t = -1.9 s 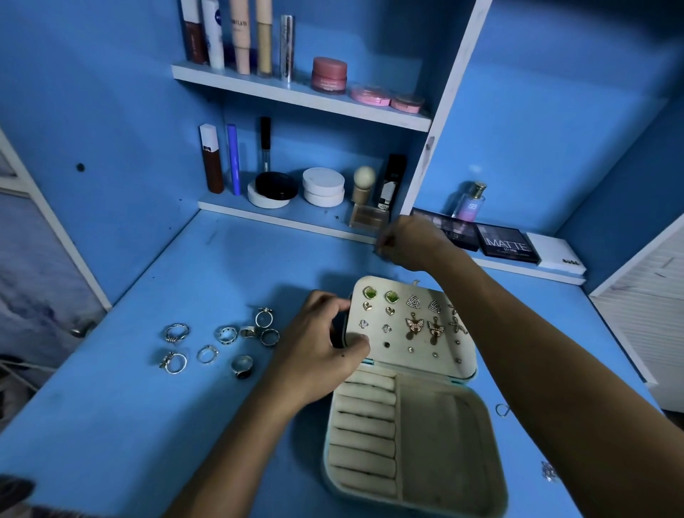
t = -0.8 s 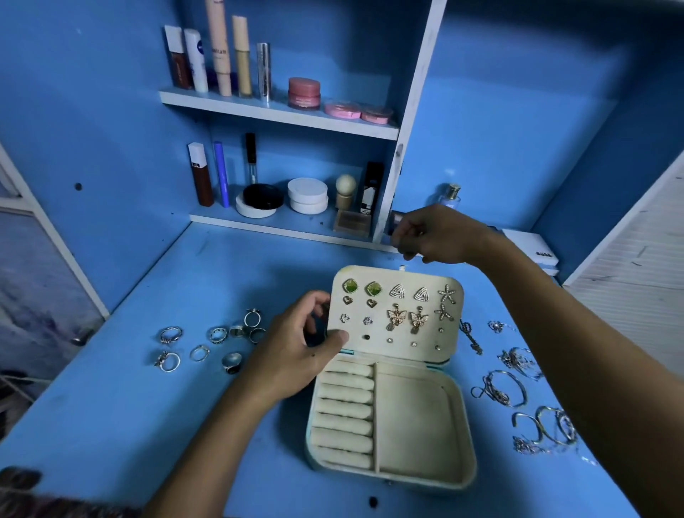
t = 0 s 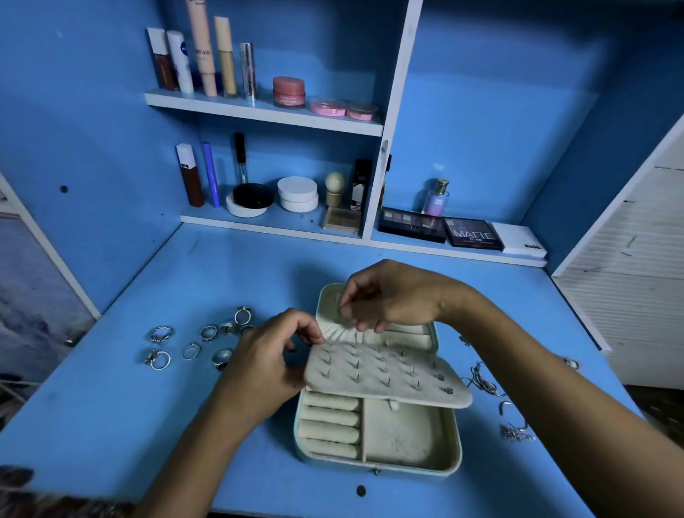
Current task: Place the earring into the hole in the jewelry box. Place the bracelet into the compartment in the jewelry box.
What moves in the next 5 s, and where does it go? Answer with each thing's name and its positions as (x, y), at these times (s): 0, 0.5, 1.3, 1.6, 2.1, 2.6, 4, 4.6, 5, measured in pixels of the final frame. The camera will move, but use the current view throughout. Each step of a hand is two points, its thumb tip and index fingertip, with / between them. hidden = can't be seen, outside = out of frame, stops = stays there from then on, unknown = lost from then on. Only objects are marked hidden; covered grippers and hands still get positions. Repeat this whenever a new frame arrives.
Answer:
tiny stud earring piece: (344, 319) (331, 334) (331, 334) (330, 335) hidden hidden hidden hidden hidden
left hand: (321, 362)/(319, 340) (324, 362)/(317, 337) (325, 363)/(316, 337) (327, 364)/(317, 338) (329, 362)/(318, 339) (326, 362)/(316, 339) (330, 333)/(318, 312) (320, 334)/(322, 308) (318, 332)/(321, 314)
right hand: (346, 311)/(344, 315) (332, 326)/(334, 330) (333, 330)/(333, 334) (330, 332)/(331, 336) (330, 336)/(327, 341) (329, 335)/(326, 340) (449, 325)/(450, 313) (438, 332)/(424, 318) (441, 333)/(425, 321)

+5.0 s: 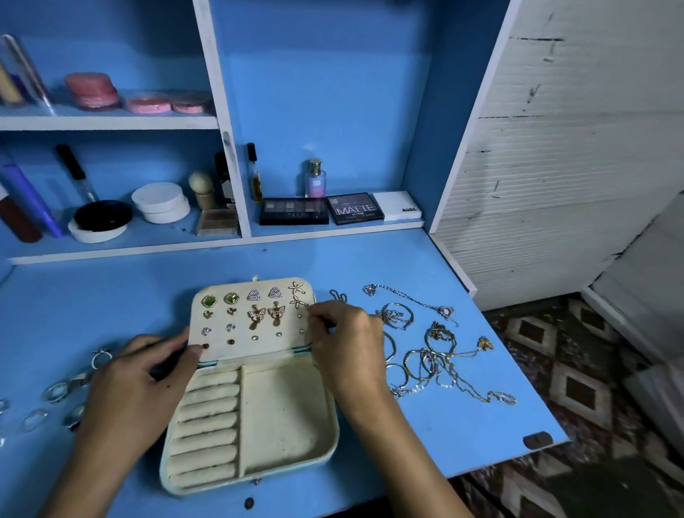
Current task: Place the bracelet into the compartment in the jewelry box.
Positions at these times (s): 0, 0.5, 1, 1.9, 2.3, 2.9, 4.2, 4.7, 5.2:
thin metal hoop bracelet: (385, 347) (385, 347) (385, 347) (381, 347) (381, 347) (353, 339) (266, 392) stops
thin metal hoop bracelet: (397, 315) (397, 315) (397, 315) (398, 315) (396, 316) (397, 307) (303, 377) (275, 389) (268, 391)
left hand: (193, 352)/(194, 333) (212, 325)/(219, 313) (372, 324)/(377, 316) (385, 324)/(386, 328) (383, 323)/(387, 329) (353, 312)/(357, 318) (261, 371)/(262, 358) (258, 374)/(258, 359) (254, 367)/(257, 352)
right hand: (320, 318)/(304, 310) (365, 307)/(358, 300) (425, 304)/(418, 304) (411, 302)/(415, 297) (407, 307)/(408, 293) (409, 296)/(395, 294) (315, 350)/(301, 353) (291, 365)/(281, 347) (288, 364)/(280, 356)

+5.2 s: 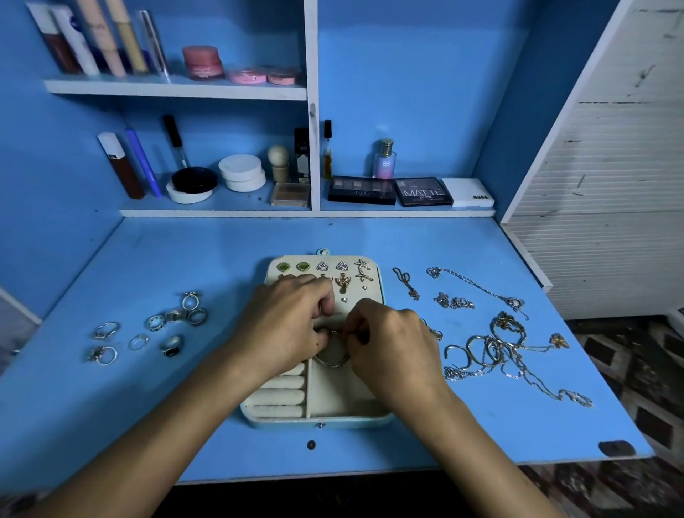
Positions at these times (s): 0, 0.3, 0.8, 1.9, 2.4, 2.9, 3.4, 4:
thin twisted hoop bracelet: (483, 350) (483, 350) (483, 350) (483, 351) (476, 356) (460, 319) (376, 323) (369, 353)
thin twisted hoop bracelet: (508, 331) (508, 331) (508, 331) (510, 332) (509, 331) (501, 305) (468, 296) (437, 319)
left hand: (321, 327)/(327, 312) (324, 327)/(328, 311) (332, 330)/(333, 313) (483, 341)/(476, 337) (478, 340)/(475, 343) (457, 297)/(462, 303) (380, 305)/(386, 309) (376, 333)/(374, 326)
right hand: (355, 328)/(346, 320) (352, 329)/(347, 318) (363, 322)/(360, 316) (521, 321)/(524, 316) (529, 327)/(516, 317) (514, 294)/(504, 292) (480, 286)/(473, 288) (448, 309)/(442, 310)

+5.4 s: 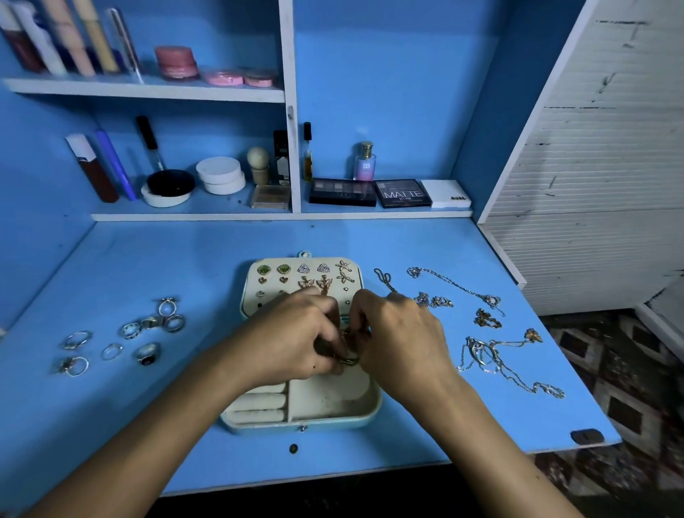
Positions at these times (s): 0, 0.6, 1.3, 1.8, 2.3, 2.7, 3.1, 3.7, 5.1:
small open silver hoop: (430, 354) (430, 354) (430, 354) (430, 354) (428, 355) (427, 354) (421, 324) (350, 349) (343, 371)
small open silver hoop: (483, 355) (483, 355) (483, 355) (483, 355) (480, 352) (479, 347) (477, 330) (422, 322) (347, 370)
left hand: (351, 369)/(356, 355) (340, 356)/(345, 353) (367, 319)/(368, 321) (437, 329)/(440, 327) (437, 344)/(443, 348) (438, 340)/(439, 345) (423, 308)/(431, 315) (353, 335)/(363, 337) (345, 361)/(342, 354)
right hand: (364, 326)/(353, 319) (356, 350)/(344, 345) (418, 315)/(405, 308) (491, 335)/(484, 332) (498, 340)/(488, 340) (494, 333)/(488, 335) (483, 318)/(476, 314) (434, 312)/(424, 313) (347, 341)/(341, 339)

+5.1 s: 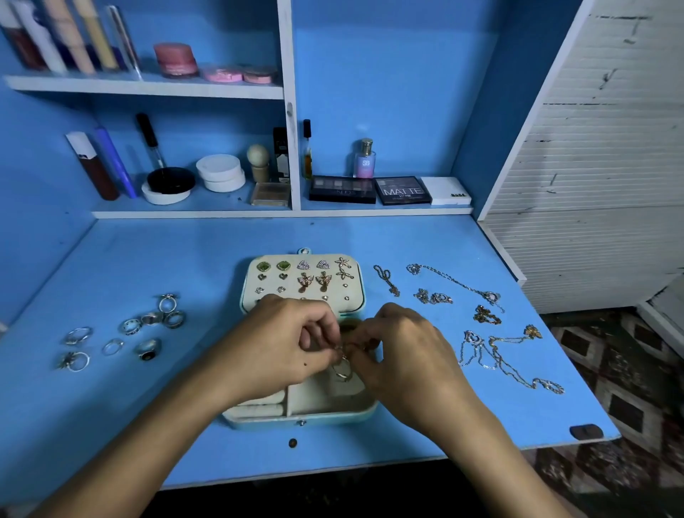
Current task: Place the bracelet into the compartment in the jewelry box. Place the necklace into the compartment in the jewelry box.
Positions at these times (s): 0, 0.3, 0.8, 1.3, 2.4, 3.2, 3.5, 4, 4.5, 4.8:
thin silver pendant necklace: (454, 281) (454, 281) (454, 281) (454, 281) (454, 281) (454, 281) (454, 281) (454, 281) (441, 276) (433, 273)
left hand: (343, 357)/(340, 349) (337, 361)/(331, 353) (329, 357)/(337, 352) (315, 313)/(310, 311) (251, 258)/(260, 251) (209, 339)/(226, 333) (208, 371)/(228, 367) (243, 324)/(253, 324) (386, 249)/(385, 252) (399, 262)/(402, 256)
right hand: (346, 337)/(339, 335) (346, 347)/(342, 345) (348, 351)/(343, 343) (356, 333)/(355, 333) (353, 247)/(348, 268) (385, 323)/(371, 327) (386, 355)/(371, 356) (406, 326)/(386, 320) (437, 250)/(429, 244) (436, 257)/(427, 252)

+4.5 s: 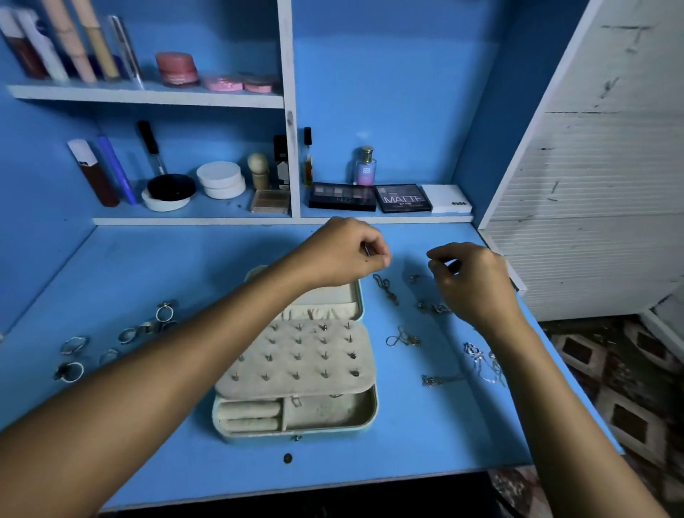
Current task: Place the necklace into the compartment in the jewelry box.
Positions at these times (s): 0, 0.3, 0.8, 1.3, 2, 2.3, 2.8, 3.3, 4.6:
thin silver pendant necklace: (439, 285) (432, 282) (423, 277) (420, 278) (418, 268) (436, 284) (392, 259) (344, 266) (301, 300)
left hand: (387, 259)/(386, 261) (401, 271)/(403, 264) (416, 279)/(411, 274) (404, 267)/(408, 275) (402, 243)/(407, 254) (399, 240)/(406, 242) (380, 173)/(391, 191) (302, 170)/(309, 183) (244, 268)/(261, 273)
right hand: (438, 259)/(431, 253) (438, 266)/(429, 261) (437, 276)/(424, 275) (438, 277)/(429, 274) (431, 268)/(420, 270) (434, 240)/(430, 245) (428, 171)/(418, 177) (365, 175)/(356, 177) (287, 258)/(303, 254)

